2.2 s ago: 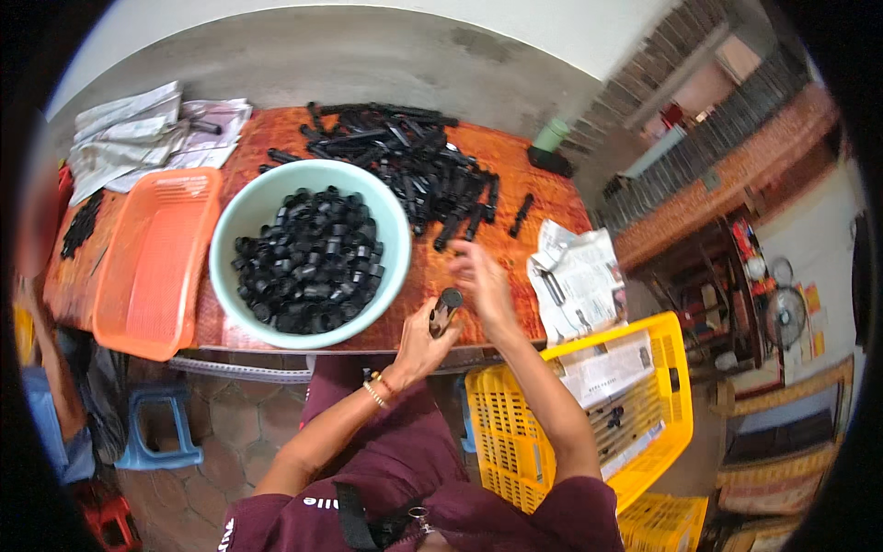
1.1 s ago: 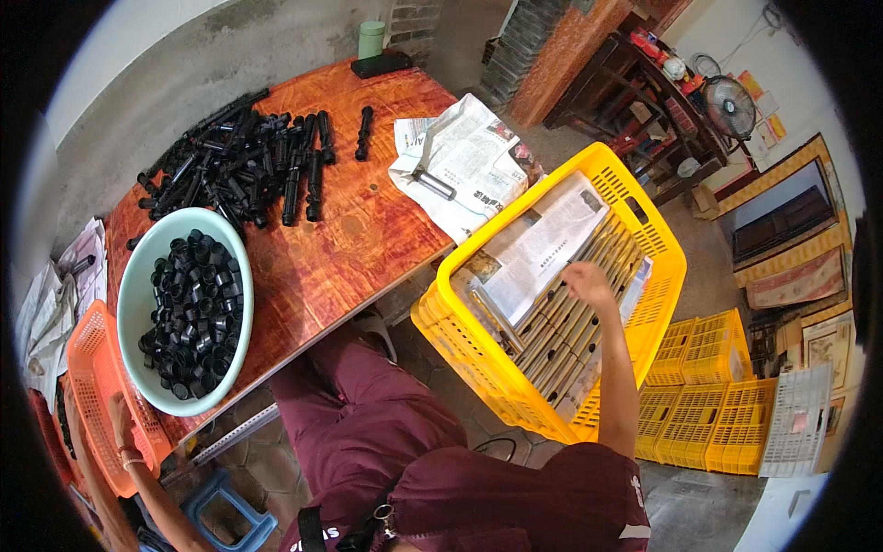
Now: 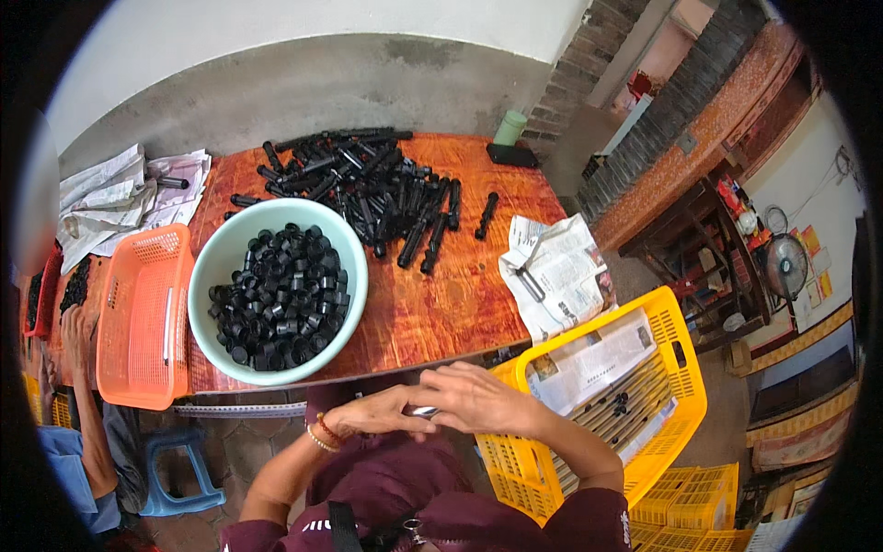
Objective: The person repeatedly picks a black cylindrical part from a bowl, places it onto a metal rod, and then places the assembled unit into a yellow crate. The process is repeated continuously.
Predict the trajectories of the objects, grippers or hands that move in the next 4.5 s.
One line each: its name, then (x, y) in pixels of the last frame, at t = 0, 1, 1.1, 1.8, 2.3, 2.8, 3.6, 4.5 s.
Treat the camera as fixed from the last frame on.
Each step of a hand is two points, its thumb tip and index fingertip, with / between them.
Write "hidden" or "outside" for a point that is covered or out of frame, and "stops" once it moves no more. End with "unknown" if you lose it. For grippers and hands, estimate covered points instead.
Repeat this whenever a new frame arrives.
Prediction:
silver metal tube: (422, 410) (376, 371) (379, 370) (395, 353) (414, 318) (418, 328) (416, 337) (383, 314)
black plastic rod insert: (486, 215) (491, 234) (475, 274) (455, 360) (476, 402) (460, 405) (455, 405) (466, 388)
left hand: (431, 430)/(441, 405) (378, 363)/(396, 360) (374, 359)/(399, 359) (385, 335)/(411, 342) (403, 297)/(425, 309) (414, 312)/(431, 319) (411, 323)/(428, 327) (376, 298)/(395, 305)
right hand: (437, 414)/(418, 388) (488, 243)/(487, 234) (469, 285)/(468, 278) (451, 344)/(433, 343) (463, 386)/(454, 395) (448, 378)/(439, 388) (444, 393)/(437, 392) (466, 395)/(449, 385)

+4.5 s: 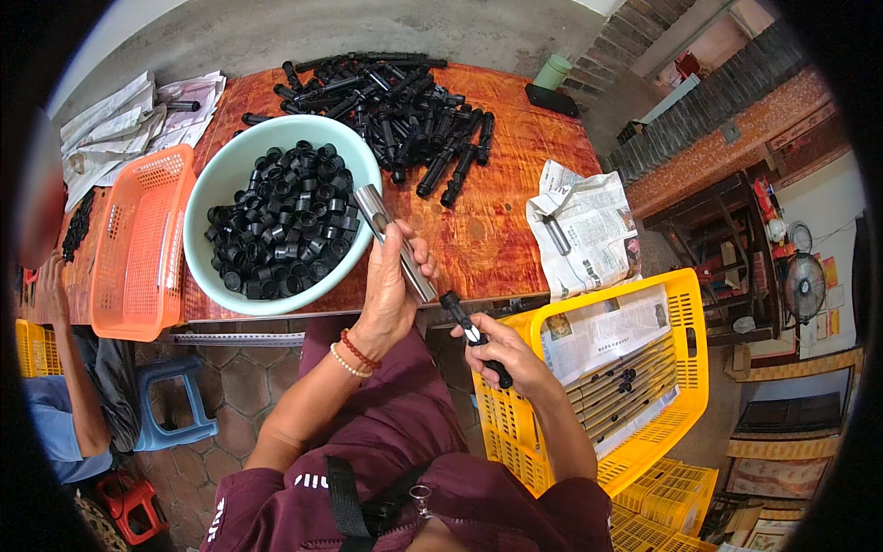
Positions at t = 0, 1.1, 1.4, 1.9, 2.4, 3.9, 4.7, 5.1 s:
silver metal tube: (395, 244) (398, 255) (400, 259) (400, 275) (396, 280) (391, 288) (380, 277) (405, 300)
black plastic rod insert: (476, 339) (488, 335) (498, 334) (454, 392) (471, 359) (179, 111) stops
black plastic rod insert: (458, 177) (458, 177) (458, 177) (458, 177) (458, 177) (458, 177) (471, 275) (444, 295)
left hand: (388, 225)/(409, 235) (395, 238)/(412, 246) (396, 239)/(414, 248) (415, 290)/(410, 290) (411, 294)/(406, 284) (404, 298)/(405, 298) (406, 291)/(402, 279) (431, 332)/(422, 314)
right hand: (475, 347)/(458, 332) (496, 316)/(465, 340) (505, 311)/(481, 341) (452, 400)/(455, 393) (464, 364)/(457, 341) (466, 127)/(472, 125) (488, 279)/(482, 259) (447, 289)/(436, 272)

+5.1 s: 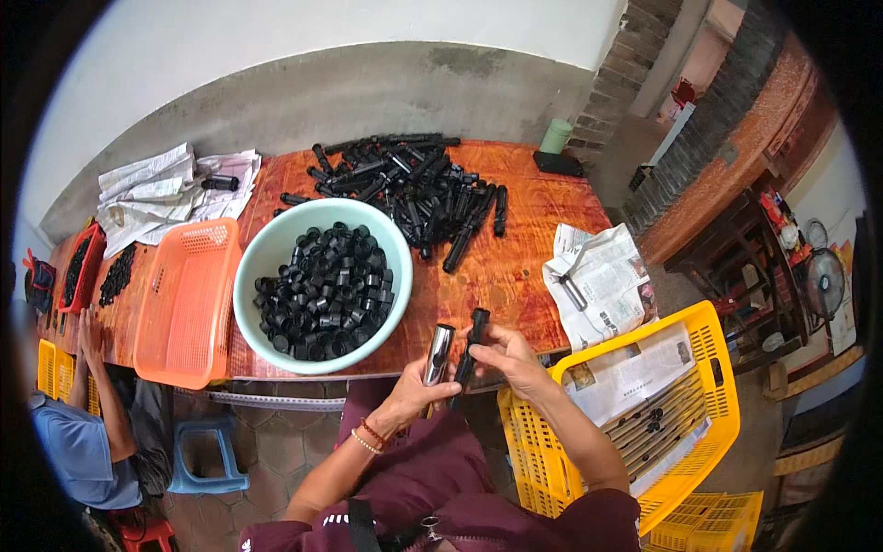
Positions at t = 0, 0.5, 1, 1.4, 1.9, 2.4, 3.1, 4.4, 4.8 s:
silver metal tube: (436, 362) (442, 343) (447, 330) (454, 340) (449, 343) (432, 346) (401, 341) (425, 340) (421, 325)
black plastic rod insert: (469, 353) (508, 368) (490, 413) (486, 416) (485, 415) (479, 395) (464, 392) (468, 380) hidden
left hand: (460, 388)/(452, 373) (445, 335)/(457, 336) (446, 317)/(462, 321) (452, 330)/(468, 330) (447, 335)/(463, 335) (436, 332)/(447, 347) (415, 313)/(413, 344) (439, 314)/(432, 342) (452, 316)/(441, 336)
right hand: (472, 348)/(462, 335) (517, 345)/(492, 351) (486, 393)/(471, 404) (483, 388)/(465, 399) (482, 393)/(466, 405) (467, 397)/(471, 380) (470, 404)/(485, 398) (512, 331)/(497, 321) (485, 375)/(488, 361)

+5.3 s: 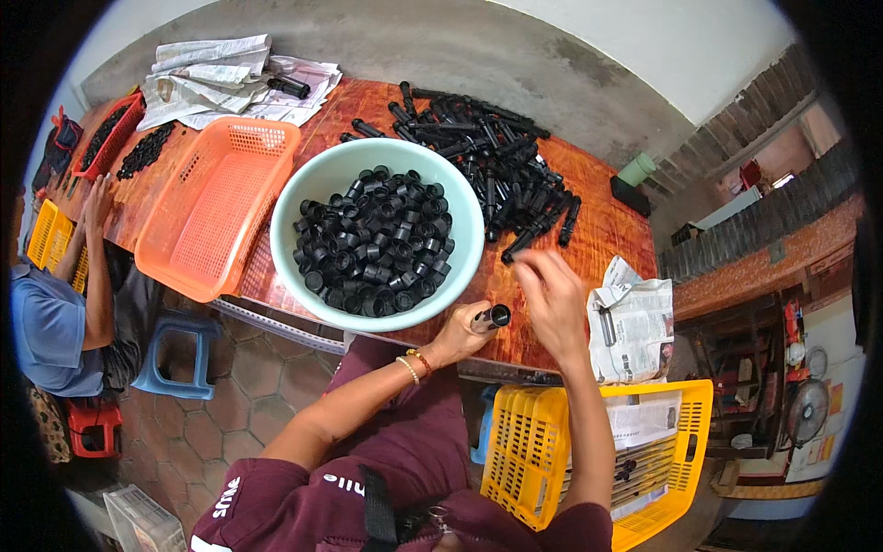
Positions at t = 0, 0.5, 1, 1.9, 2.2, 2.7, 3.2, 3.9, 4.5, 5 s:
left hand: (499, 325)/(491, 323) (501, 333)/(495, 325) (499, 332)/(500, 316) (503, 335)/(493, 324) (505, 334)/(500, 319) (504, 333)/(497, 324) (507, 358)/(510, 341) (495, 354)/(501, 339) (517, 359)/(519, 344) (522, 364)/(524, 351)
right hand: (520, 270)/(519, 265) (432, 273)/(434, 256) (505, 327)/(496, 300) (495, 334)/(514, 308) (504, 333)/(505, 298) (505, 332)/(506, 302) (446, 317)/(472, 323) (439, 312)/(464, 309) (459, 316)/(483, 319) (464, 323)/(481, 322)

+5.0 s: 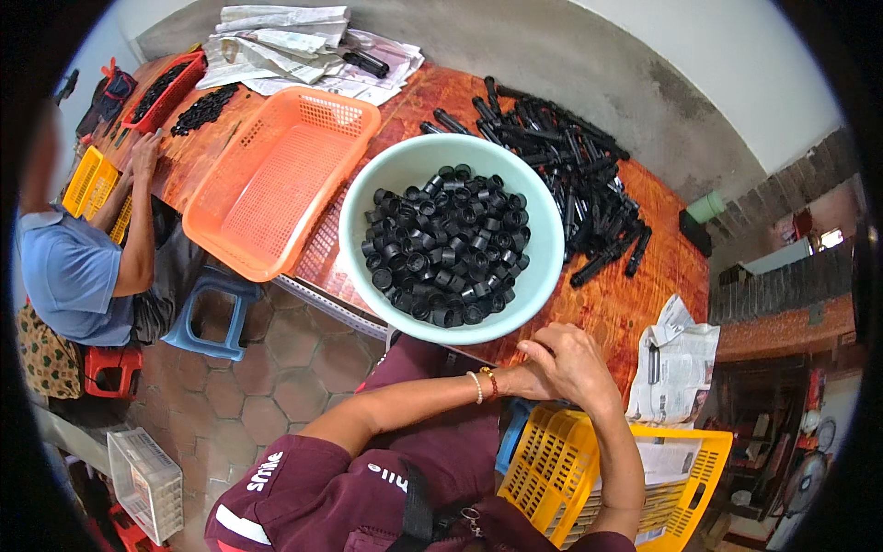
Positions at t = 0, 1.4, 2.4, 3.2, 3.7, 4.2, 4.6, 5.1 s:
silver metal tube: hidden (525, 347) (534, 320) (530, 325) (533, 330) (526, 332) (527, 337) (546, 353)
left hand: (568, 389)/(572, 377) (534, 374)/(533, 341) (551, 329)/(547, 313) (542, 320)/(539, 319) (543, 324)/(539, 327) (559, 329)/(545, 328) (554, 320)/(548, 331) (581, 354)/(568, 359)
right hand: (526, 346)/(541, 347) (567, 351)/(577, 342) (539, 384)/(557, 386) (544, 382)/(562, 380) (548, 383)/(560, 390) (584, 368)/(565, 382) (595, 368)/(566, 384) (605, 382)/(597, 392)

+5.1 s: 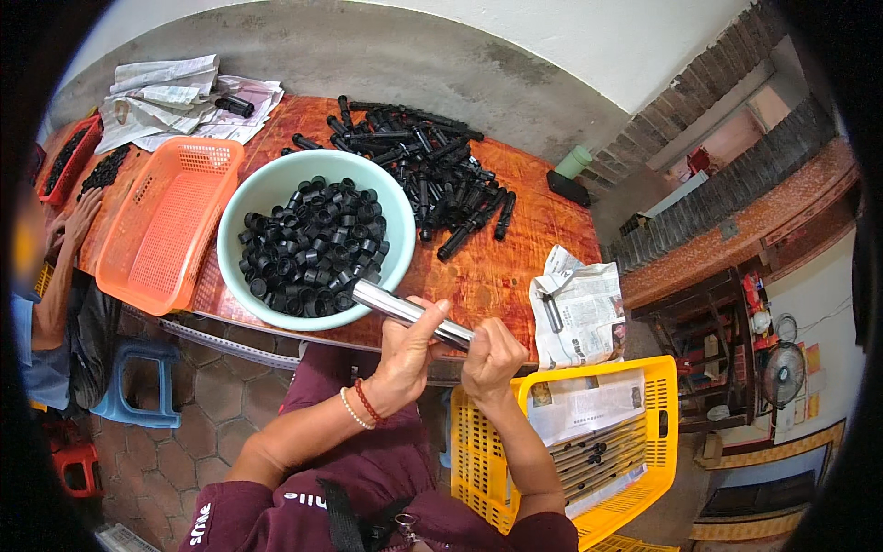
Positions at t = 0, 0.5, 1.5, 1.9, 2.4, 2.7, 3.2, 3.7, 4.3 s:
silver metal tube: (413, 315) (448, 326) (177, 237) hidden hidden hidden hidden hidden (194, 238)
silver metal tube: hidden hidden hidden hidden hidden hidden hidden (624, 426) (392, 339)
left hand: (446, 306)/(436, 315) (498, 325)/(478, 323) (185, 242)/(178, 231) (179, 222)/(181, 206) (356, 401)/(370, 374) (375, 399)/(385, 373) (375, 399)/(386, 374) (382, 408)/(394, 388) (407, 342)/(413, 341)
right hand: (480, 325)/(480, 341) (529, 326)/(500, 347) (455, 315)/(459, 308) (467, 314)/(475, 314) (611, 422)/(612, 431) (595, 438)/(593, 440) (617, 442)/(624, 450) (613, 431)/(622, 435) (414, 371)/(411, 341)

